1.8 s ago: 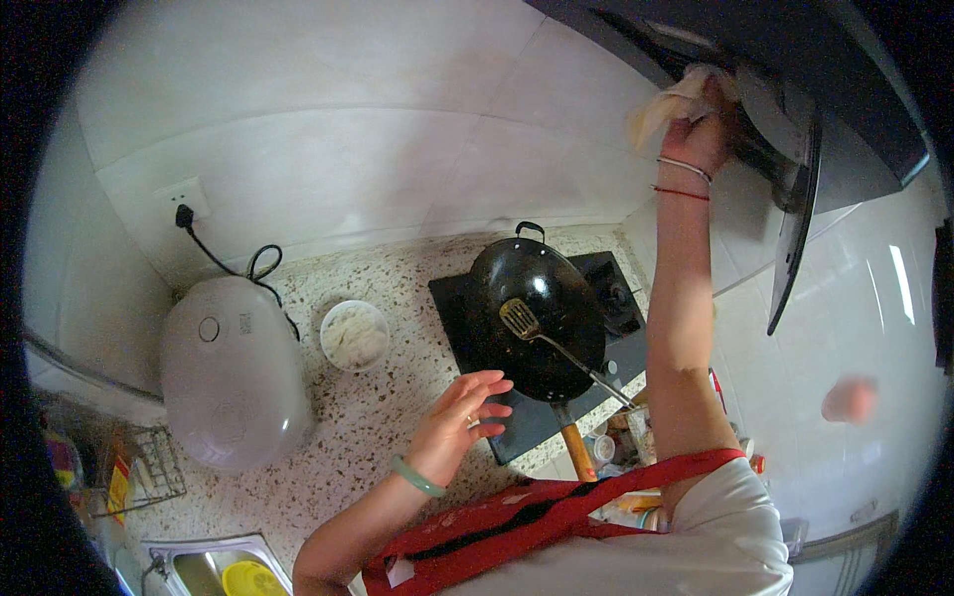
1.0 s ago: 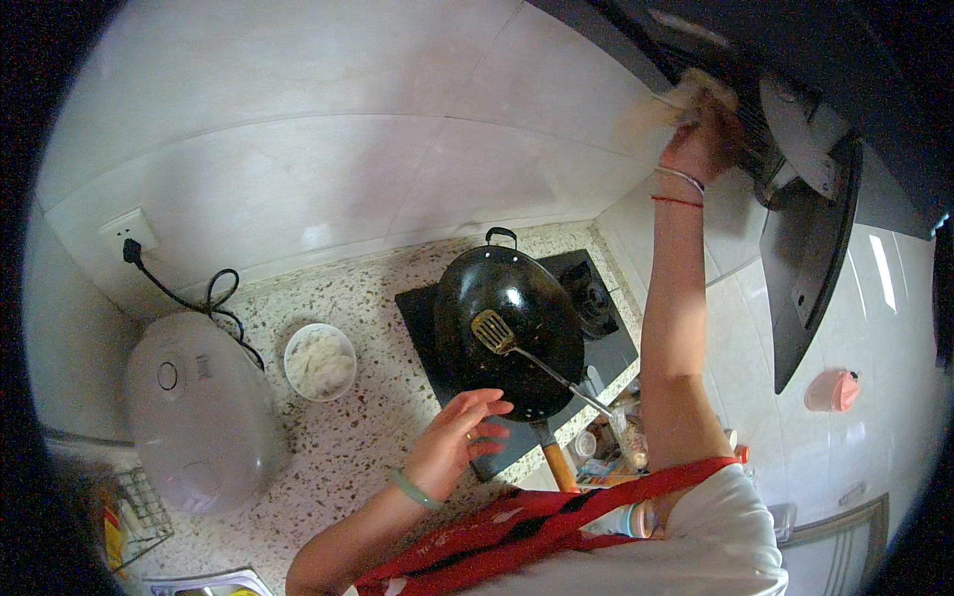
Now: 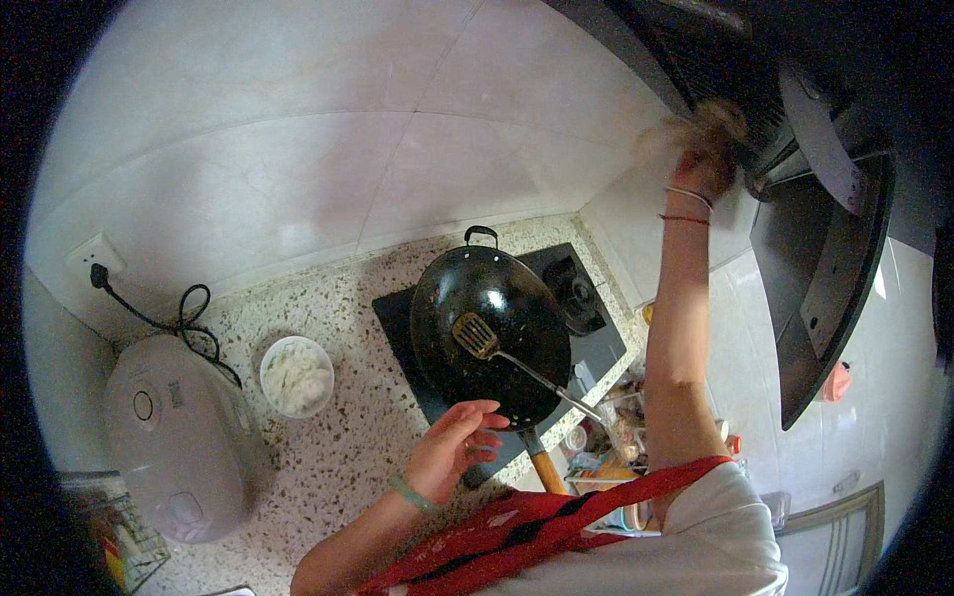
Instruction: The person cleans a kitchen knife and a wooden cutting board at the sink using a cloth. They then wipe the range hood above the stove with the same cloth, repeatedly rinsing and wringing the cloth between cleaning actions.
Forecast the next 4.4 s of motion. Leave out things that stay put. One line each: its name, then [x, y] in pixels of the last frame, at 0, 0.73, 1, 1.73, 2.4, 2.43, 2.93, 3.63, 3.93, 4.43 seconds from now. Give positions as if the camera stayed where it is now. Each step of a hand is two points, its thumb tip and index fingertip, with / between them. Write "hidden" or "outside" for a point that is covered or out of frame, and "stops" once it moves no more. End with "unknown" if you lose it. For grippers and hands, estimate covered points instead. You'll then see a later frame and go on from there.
pale yellow cleaning cloth: [693, 130] [705, 137] [672, 107] [670, 116] [681, 127] [679, 128] [643, 100] [579, 62] [528, 178] [645, 352]
left hand: [476, 410]/[493, 405] [484, 410]/[500, 405] [480, 412]/[497, 407] [495, 404]/[511, 400] [476, 404]/[493, 399] [478, 404]/[494, 400] [483, 410]/[501, 403] [467, 455]/[488, 444] [467, 463]/[486, 449] [579, 452]/[583, 422]
right hand: [683, 117]/[694, 113] [710, 122]/[714, 111] [678, 88]/[689, 85] [685, 101]/[696, 106] [681, 114]/[693, 109] [681, 113]/[691, 107] [665, 84]/[675, 71] [603, 40]/[618, 24] [573, 195]/[584, 157] [683, 357]/[660, 302]

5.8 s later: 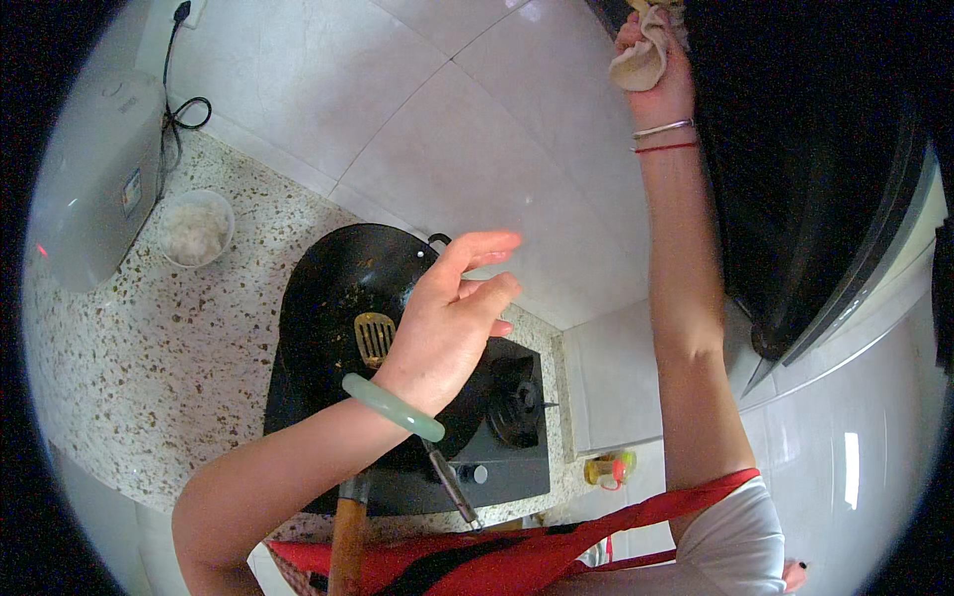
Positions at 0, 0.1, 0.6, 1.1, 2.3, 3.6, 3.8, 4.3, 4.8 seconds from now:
pale yellow cleaning cloth: [647, 45] [646, 38] [692, 134] [703, 188] [712, 263] [636, 356] [640, 344] [761, 185] [752, 164]
left hand: [515, 273]/[513, 239] [521, 269]/[521, 242] [567, 314]/[566, 289] [582, 355]/[580, 330] [621, 379]/[619, 361] [617, 343]/[608, 338] [622, 305]/[614, 307] [625, 302]/[624, 290] [612, 295]/[613, 277]
right hand: [658, 20]/[643, 4] [664, 28]/[650, 11] [704, 135]/[688, 114] [715, 192]/[701, 174] [721, 261]/[715, 246] [637, 363]/[629, 330] [653, 343]/[631, 310] [777, 184]/[765, 189] [760, 158]/[750, 156]

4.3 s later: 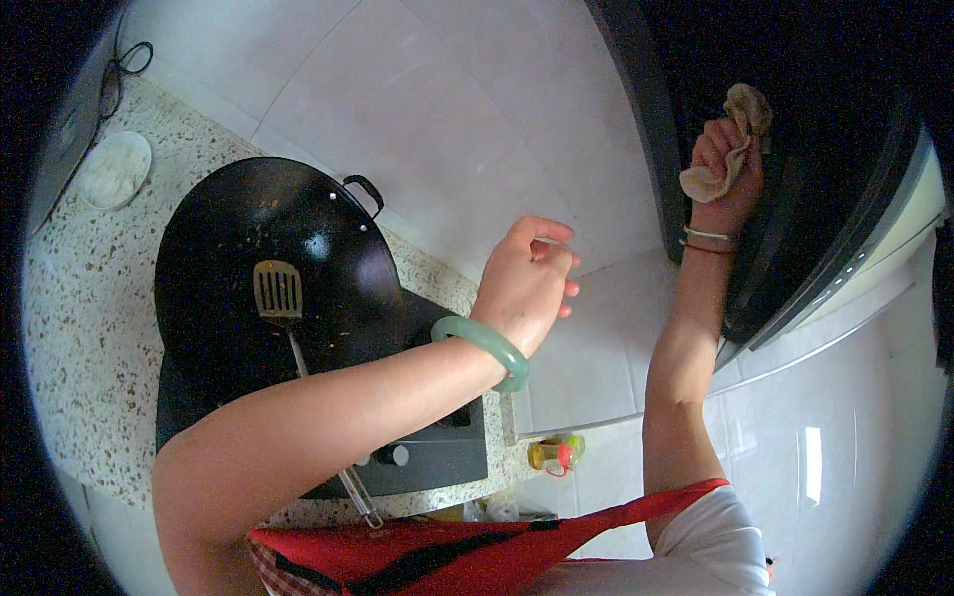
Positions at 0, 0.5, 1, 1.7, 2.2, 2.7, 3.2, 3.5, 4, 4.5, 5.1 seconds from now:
pale yellow cleaning cloth: [738, 134] [728, 109] [700, 74] [751, 76] [737, 46] [696, 14] outside outside outside outside outside
left hand: [566, 248]/[567, 237] [548, 236]/[552, 218] [546, 221]/[553, 202] [568, 216]/[573, 197] [542, 214]/[552, 196] [538, 205]/[547, 187] [534, 213]/[546, 195] [548, 202]/[556, 184] [540, 192]/[549, 174] [523, 193]/[532, 176] [517, 215]/[526, 196]
right hand: [757, 135]/[744, 138] [737, 102]/[725, 99] [713, 69]/[699, 70] [764, 63]/[754, 73] [752, 41]/[737, 44] [712, 3]/[701, 7] outside outside outside outside outside

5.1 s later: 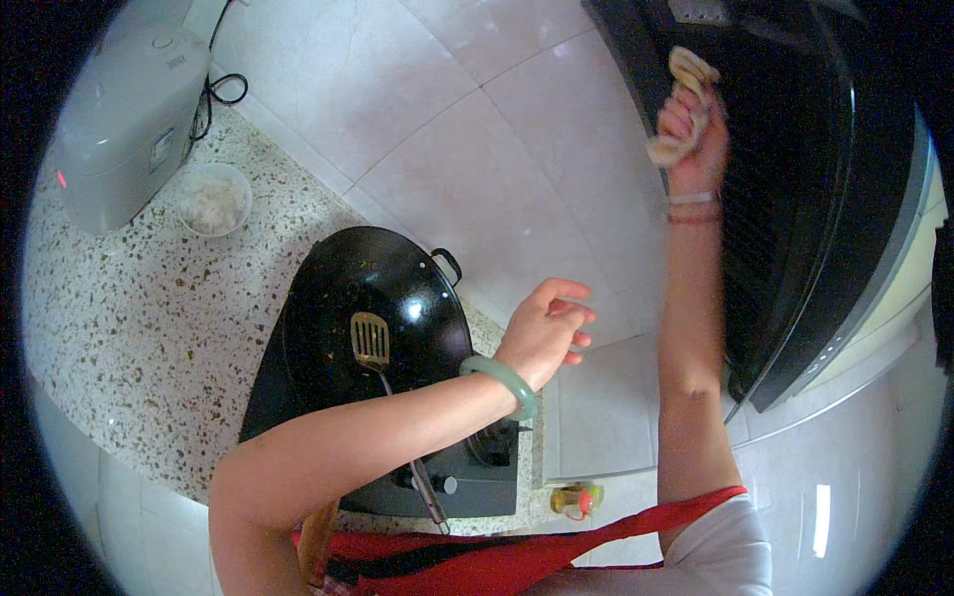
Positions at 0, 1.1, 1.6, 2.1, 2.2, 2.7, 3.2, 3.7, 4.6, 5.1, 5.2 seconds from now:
pale yellow cleaning cloth: [690, 98] [701, 201] [714, 238] [735, 274] [716, 256] [728, 306] [726, 312] [704, 294] [693, 266] [673, 162] [625, 136]
left hand: [582, 313]/[588, 296] [597, 334]/[602, 321] [588, 342]/[593, 328] [587, 350]/[593, 337] [592, 355]/[599, 343] [600, 369]/[605, 355] [611, 380]/[614, 367] [614, 385]/[615, 372] [616, 379]/[615, 365] [591, 364]/[588, 347] [581, 353]/[576, 335]
right hand: [711, 92]/[695, 92] [718, 202]/[704, 205] [728, 238]/[714, 247] [744, 273]/[732, 277] [727, 258]/[715, 264] [738, 305]/[729, 302] [731, 307]/[723, 304] [712, 296]/[701, 301] [703, 267]/[694, 279] [680, 164]/[669, 173] [654, 138]/[637, 139]

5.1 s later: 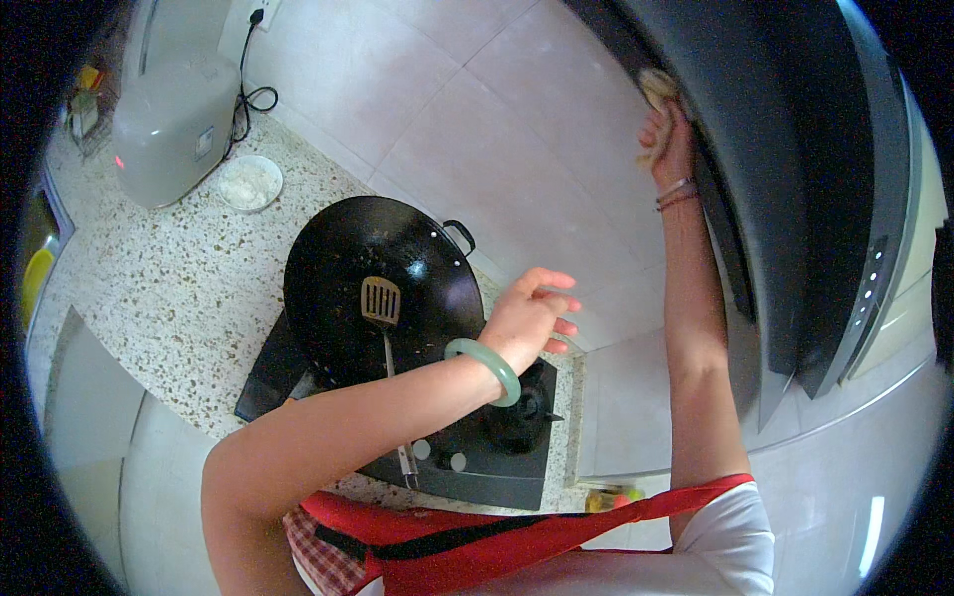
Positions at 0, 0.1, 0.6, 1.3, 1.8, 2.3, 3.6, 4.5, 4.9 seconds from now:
pale yellow cleaning cloth: [657, 101] [589, 76] [560, 308] [651, 428] [643, 418] [627, 417] hidden hidden hidden
left hand: [566, 296]/[569, 283] [550, 280]/[551, 267] [496, 277]/[539, 277] [665, 408]/[652, 404] [658, 398]/[643, 393] [633, 395]/[633, 392] unknown
right hand: [666, 103]/[655, 113] [619, 72]/[603, 78] [556, 337]/[550, 308] [825, 362]/[861, 340] [821, 327]/[851, 301] [670, 429]/[691, 397] unknown

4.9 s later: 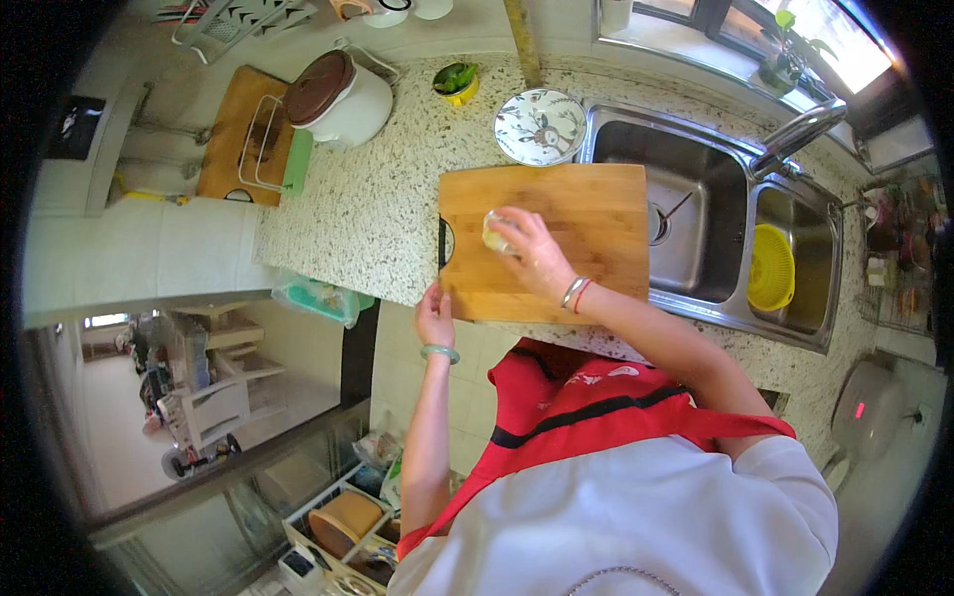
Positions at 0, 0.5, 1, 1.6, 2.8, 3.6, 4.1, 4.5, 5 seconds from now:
pale yellow cleaning cloth: [496, 231] [532, 225] [585, 205] [644, 185] hidden [236, 100] [262, 77] [296, 84] [296, 186]
wooden cutting board with black handle: [544, 243] [546, 251] [540, 252] [530, 267] [351, 248] [202, 190] [227, 159] [261, 146] [268, 152]
left hand: [444, 296]/[435, 285] [447, 273]/[441, 283] [448, 279]/[442, 285] [453, 311]/[431, 313] [344, 339]/[331, 320] [232, 256]/[219, 258] [241, 213]/[234, 216] [267, 203]/[261, 205] [272, 208]/[270, 210]
right hand: [504, 258]/[494, 229] [548, 257]/[525, 233] [663, 229]/[664, 227] [649, 192]/[652, 180] [450, 135]/[450, 121] [219, 89]/[214, 85] [250, 62]/[243, 58] [282, 65]/[275, 61] [305, 192]/[291, 185]

